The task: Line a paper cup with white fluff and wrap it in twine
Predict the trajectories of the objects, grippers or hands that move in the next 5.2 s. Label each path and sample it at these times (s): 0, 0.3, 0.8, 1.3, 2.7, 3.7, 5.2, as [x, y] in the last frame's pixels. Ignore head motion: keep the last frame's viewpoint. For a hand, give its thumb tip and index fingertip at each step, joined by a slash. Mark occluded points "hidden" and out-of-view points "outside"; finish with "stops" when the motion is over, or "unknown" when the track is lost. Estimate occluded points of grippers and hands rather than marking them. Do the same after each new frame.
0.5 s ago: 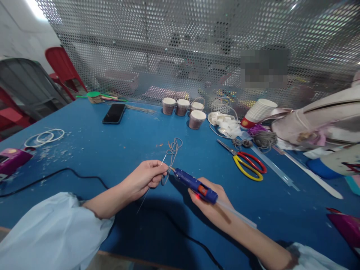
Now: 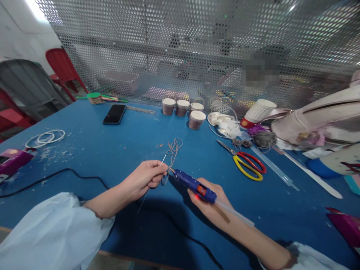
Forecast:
right hand: [190, 189]/[193, 195] [191, 187]/[194, 193] [191, 188]/[194, 195] [192, 188]/[193, 194] [193, 186]/[195, 192] [192, 186]/[195, 192] [193, 184]/[193, 187]

